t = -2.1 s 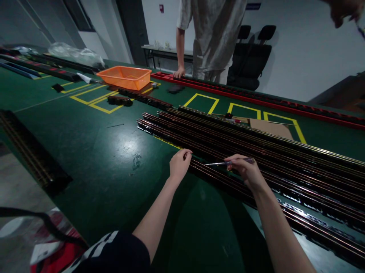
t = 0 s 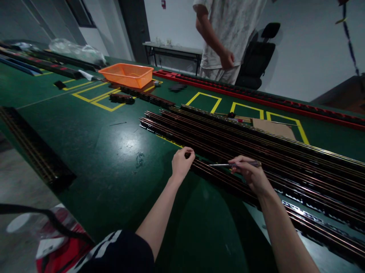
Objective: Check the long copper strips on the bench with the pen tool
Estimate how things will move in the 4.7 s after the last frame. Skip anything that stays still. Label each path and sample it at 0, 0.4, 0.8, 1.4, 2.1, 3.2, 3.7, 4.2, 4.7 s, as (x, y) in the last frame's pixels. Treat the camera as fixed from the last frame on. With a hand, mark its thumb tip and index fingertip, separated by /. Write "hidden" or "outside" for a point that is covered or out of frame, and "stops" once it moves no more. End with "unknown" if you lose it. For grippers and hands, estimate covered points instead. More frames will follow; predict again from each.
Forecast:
left hand: (192, 153)/(194, 152) (188, 151)/(190, 150) (187, 150)/(189, 150) (195, 154)/(199, 156) (197, 154)/(199, 160) (192, 152)/(194, 158) stops

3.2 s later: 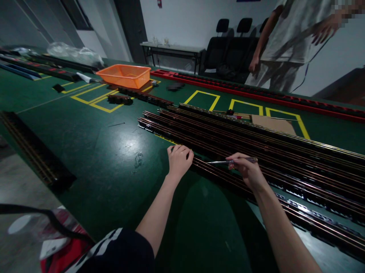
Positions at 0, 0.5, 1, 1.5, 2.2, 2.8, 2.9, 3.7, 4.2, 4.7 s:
short black track with copper strips: (260, 200) (260, 199) (260, 200) (260, 200) (261, 199) (261, 199) (261, 199) (251, 192) (251, 192) (247, 189)
left hand: (190, 150)/(193, 156) (190, 150)/(193, 156) (190, 150)/(193, 156) (190, 150)/(192, 156) (191, 151)/(193, 155) (200, 155)/(201, 158) (199, 155)/(201, 158) (192, 152)/(195, 156) (192, 152)/(195, 156) (188, 150)/(191, 155)

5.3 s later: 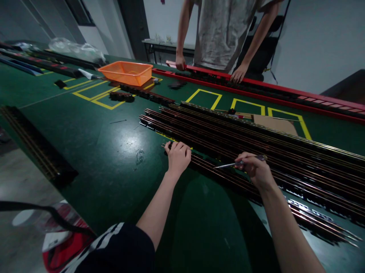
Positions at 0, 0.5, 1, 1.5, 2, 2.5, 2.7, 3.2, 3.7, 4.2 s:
slim metal pen tool: (240, 163) (239, 162) (239, 161) (239, 162) (239, 162) (232, 161) (232, 160) (232, 160) (233, 160) (238, 161)
short black track with copper strips: (244, 187) (244, 187) (244, 187) (244, 187) (244, 187) (235, 181) stops
left hand: (187, 148)/(191, 152) (187, 148)/(191, 152) (187, 147)/(191, 151) (199, 153)/(202, 155) (200, 153)/(202, 157) (193, 149)/(195, 155) stops
right hand: (242, 159)/(237, 161) (241, 159)/(236, 160) (240, 159)/(235, 160) (240, 159)/(236, 160) (240, 159)/(236, 160) (231, 160)/(226, 160) (231, 160)/(226, 159) (231, 160)/(227, 159) (233, 160)/(229, 159) (240, 159)/(235, 160)

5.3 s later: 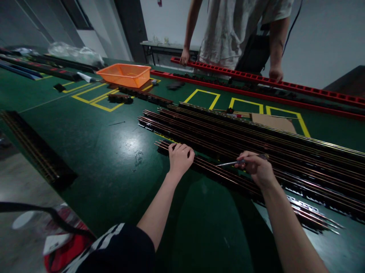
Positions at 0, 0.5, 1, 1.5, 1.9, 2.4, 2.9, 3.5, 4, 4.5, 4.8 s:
slim metal pen tool: (242, 162) (245, 162) (245, 162) (246, 162) (243, 161) (241, 162) (241, 162) (237, 161) (234, 161) stops
short black track with copper strips: (234, 180) (235, 180) (234, 180) (234, 180) (232, 178) (229, 177) (229, 177) (224, 175) (221, 172) stops
left hand: (191, 149)/(193, 154) (191, 149)/(193, 155) (191, 149)/(193, 155) (191, 149)/(193, 155) (189, 148)/(191, 153) (188, 149)/(191, 154) (204, 155)/(204, 159) (198, 153)/(199, 158) (195, 151)/(196, 156) stops
right hand: (244, 159)/(240, 160) (246, 158)/(243, 160) (246, 159)/(243, 160) (247, 159)/(244, 161) (244, 159)/(241, 161) (243, 159)/(239, 161) (243, 159)/(238, 160) (238, 159)/(234, 160) (234, 160)/(231, 160) stops

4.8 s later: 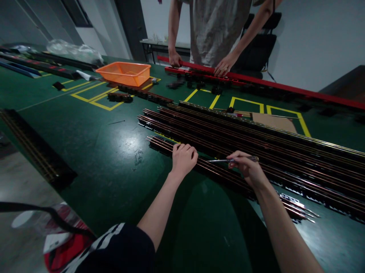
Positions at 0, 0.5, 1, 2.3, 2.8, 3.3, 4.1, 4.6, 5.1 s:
short black track with copper strips: (220, 171) (220, 172) (220, 171) (210, 168) stops
left hand: (194, 150)/(196, 155) (194, 150)/(196, 155) (194, 150)/(196, 155) (186, 147)/(187, 153) (184, 146)/(186, 152) (187, 147)/(188, 151) (194, 150)/(196, 155) stops

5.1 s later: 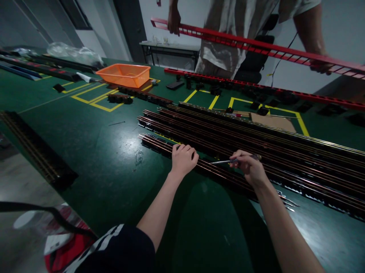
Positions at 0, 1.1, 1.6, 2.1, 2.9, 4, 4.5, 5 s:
slim metal pen tool: (236, 160) (236, 161) (234, 161) (237, 161) (242, 162) stops
short black track with copper strips: (208, 166) (205, 168) (201, 165) (197, 163) stops
left hand: (195, 151)/(196, 156) (193, 150)/(195, 155) (191, 149)/(193, 154) (187, 147)/(189, 152) (199, 154)/(200, 154) (202, 156)/(203, 158) stops
right hand: (236, 158)/(233, 159) (237, 159)/(232, 160) (235, 159)/(231, 160) (239, 159)/(235, 161) (245, 152)/(240, 160) (244, 155)/(240, 161) (240, 154)/(237, 159) (238, 154)/(237, 161)

